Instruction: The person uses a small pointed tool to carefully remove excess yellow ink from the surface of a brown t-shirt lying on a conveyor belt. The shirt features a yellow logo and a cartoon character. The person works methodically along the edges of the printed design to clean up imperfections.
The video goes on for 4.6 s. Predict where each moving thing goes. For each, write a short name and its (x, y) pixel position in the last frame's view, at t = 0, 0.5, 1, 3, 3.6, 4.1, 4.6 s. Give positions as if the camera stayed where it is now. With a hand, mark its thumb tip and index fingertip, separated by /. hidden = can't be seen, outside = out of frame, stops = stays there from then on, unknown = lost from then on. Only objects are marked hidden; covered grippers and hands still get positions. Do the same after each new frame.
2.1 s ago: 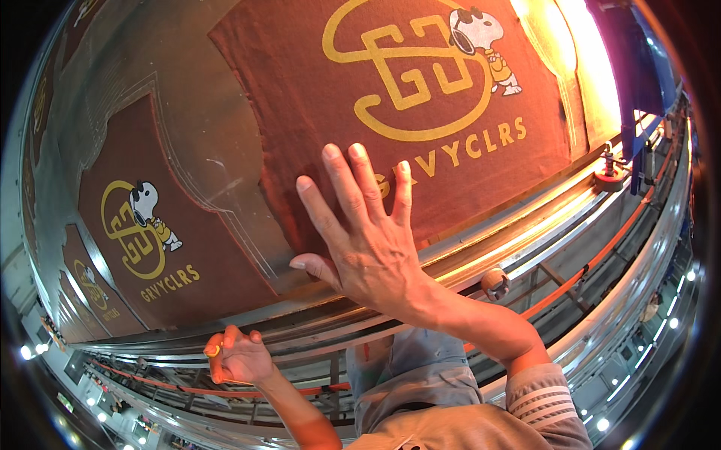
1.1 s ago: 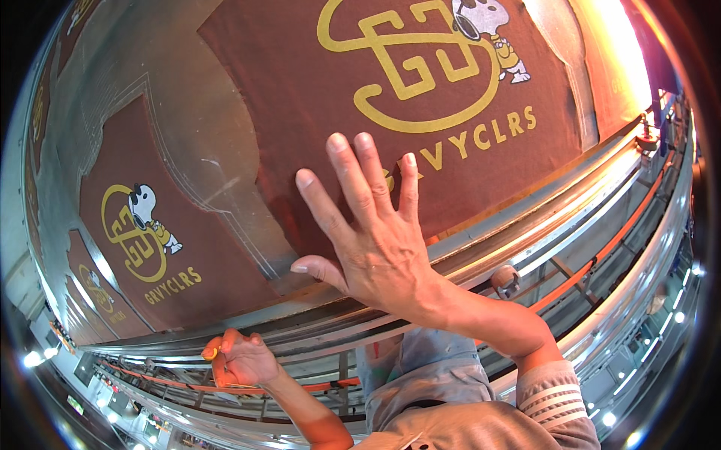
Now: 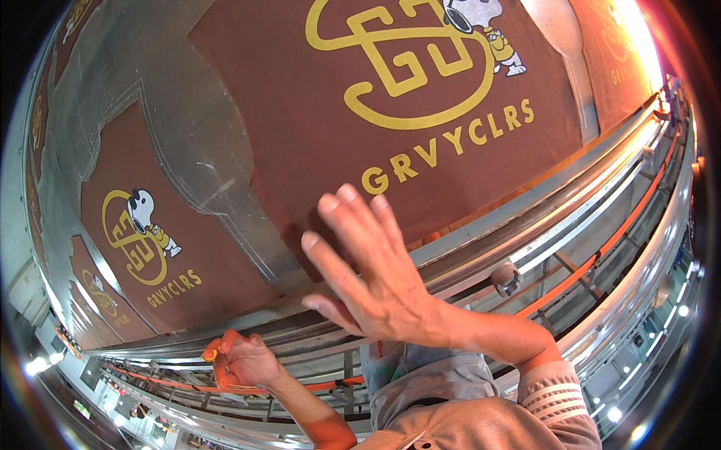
small wooden toothpick: (242, 388) (242, 388) (242, 390) (389, 303) (401, 244) stops
left hand: (218, 390)/(226, 394) (216, 389)/(226, 394) (217, 392)/(226, 396) (381, 328)/(377, 271) (362, 245)/(265, 222) (361, 252)/(262, 249) (356, 254)/(257, 248)
right hand: (316, 304)/(308, 238) (309, 272)/(303, 194) (309, 270)/(303, 182) (401, 307)/(403, 294) (406, 266)/(406, 261) (404, 260)/(398, 252) (406, 260)/(395, 250)

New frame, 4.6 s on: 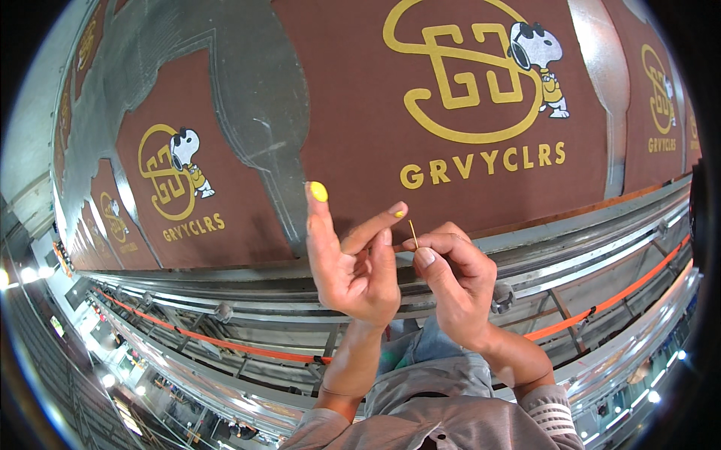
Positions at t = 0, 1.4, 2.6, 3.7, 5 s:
small wooden toothpick: (413, 235) (445, 174) (443, 176) (439, 178) (469, 196)
left hand: (376, 236)/(294, 208) (289, 228)/(215, 207) (293, 229)/(211, 206) (292, 228)/(218, 203) (292, 232)/(218, 203)
right hand: (418, 253)/(411, 242) (453, 195)/(458, 189) (447, 197)/(455, 192) (445, 197)/(452, 194) (477, 210)/(481, 202)

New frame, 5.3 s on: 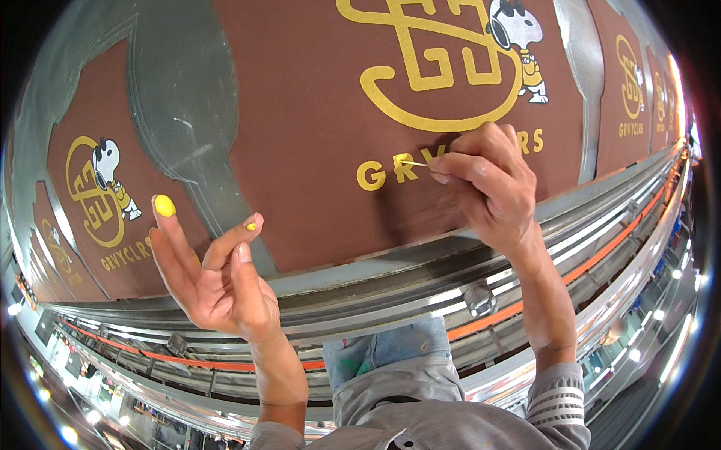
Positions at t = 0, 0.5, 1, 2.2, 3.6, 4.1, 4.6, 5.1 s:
small wooden toothpick: (417, 164) (413, 162) (412, 163) (394, 253) (409, 230) (384, 238) (390, 232) (381, 230)
left hand: (237, 252)/(146, 226) (237, 257)/(142, 232) (239, 259)/(143, 233) (229, 250)/(139, 232) (224, 257)/(138, 233) stops
right hand: (446, 176)/(443, 166) (445, 176)/(438, 166) (442, 172)/(439, 167) (412, 236)/(422, 236) (431, 227)/(439, 229) (410, 235)/(422, 239) (416, 236)/(424, 237) (406, 236)/(419, 239)

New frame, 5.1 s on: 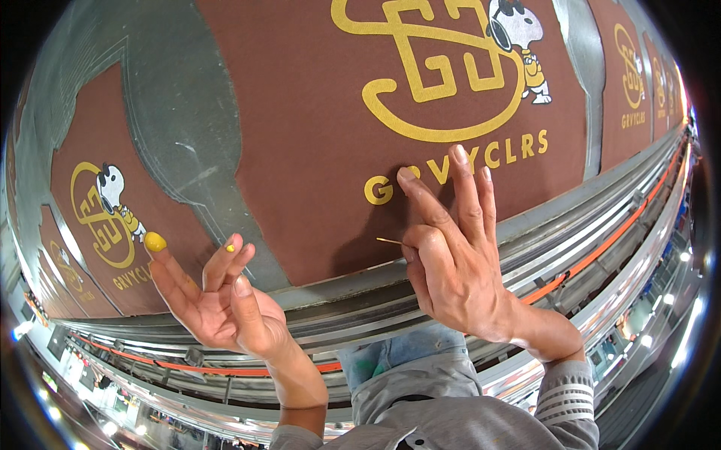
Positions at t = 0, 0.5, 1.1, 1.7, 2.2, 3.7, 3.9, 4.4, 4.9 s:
small wooden toothpick: (390, 241) (392, 249) (386, 231) (389, 237) (388, 239) (573, 179) (571, 177) (568, 160) hidden
left hand: (235, 281)/(150, 256) (234, 284)/(151, 257) (235, 286)/(151, 259) (234, 287)/(153, 257) (236, 286)/(158, 256) (347, 160)/(192, 159) (300, 225)/(146, 256) (184, 408)/(154, 430) (180, 418)/(176, 422)
right hand: (415, 244)/(428, 248) (413, 248)/(425, 252) (415, 238)/(420, 239) (411, 242)/(422, 244) (415, 246)/(421, 243) (572, 188)/(575, 186) (571, 183)/(573, 181) (572, 167)/(567, 160) (323, 334)/(320, 330)

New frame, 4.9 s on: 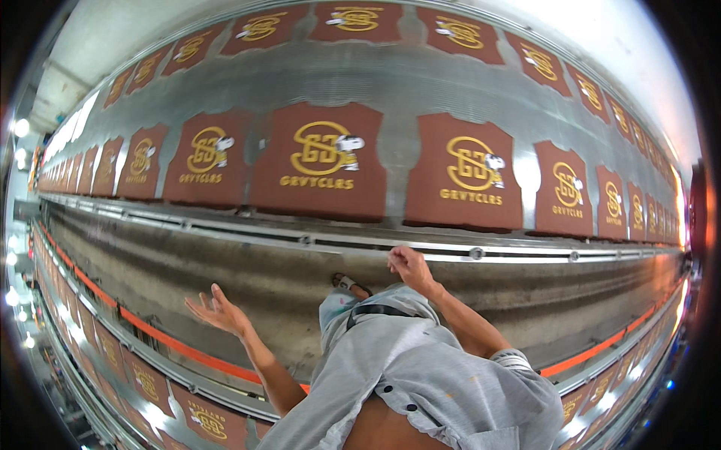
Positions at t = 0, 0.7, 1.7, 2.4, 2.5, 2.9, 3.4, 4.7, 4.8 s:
small wooden toothpick: hidden hidden hidden (160, 196) (163, 196) (168, 195) (108, 190) hidden hidden
left hand: (212, 287)/(186, 297) (147, 321)/(140, 327) (94, 267)/(94, 271) (80, 278)/(82, 281) (79, 273)/(80, 277) (69, 244)/(70, 248) (66, 229)/(67, 233) (51, 221)/(52, 223) (51, 222)/(52, 225)
right hand: (396, 257)/(394, 257) (265, 266)/(269, 265) (169, 214)/(171, 213) (159, 200)/(164, 199) (161, 200)/(166, 200) (166, 197)/(169, 196) (107, 191)/(111, 193) (91, 173)/(93, 173) (78, 181)/(80, 181)

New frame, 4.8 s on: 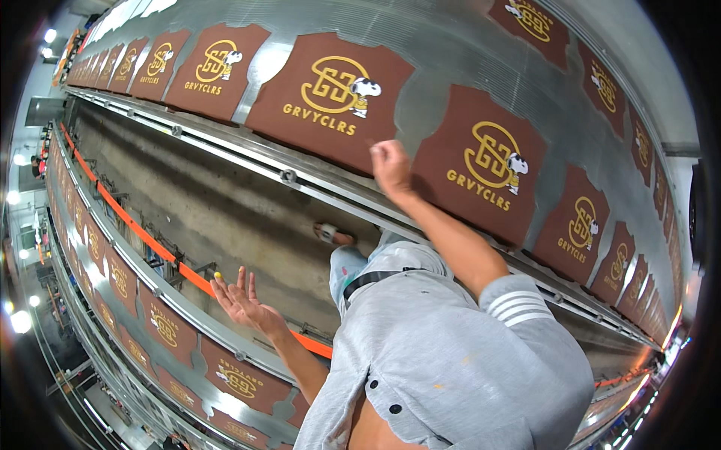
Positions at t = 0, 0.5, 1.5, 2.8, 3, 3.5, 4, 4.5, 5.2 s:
small wooden toothpick: hidden hidden (327, 77) (358, 85) (347, 76) (262, 111) (242, 128) hidden hidden
left hand: (228, 287)/(213, 279) (150, 266)/(147, 265) (131, 155)/(130, 151) (266, 52)/(258, 43) (273, 54)/(263, 41) (260, 58)/(248, 45) (185, 122)/(174, 106) (92, 165)/(91, 160) (79, 148)/(81, 143)
right hand: (379, 148)/(380, 150) (276, 146)/(279, 146) (323, 85)/(327, 83) (358, 89)/(359, 85) (349, 80)/(349, 75) (278, 114)/(279, 108) (246, 125)/(247, 125) (192, 124)/(194, 123) (202, 126)/(204, 127)

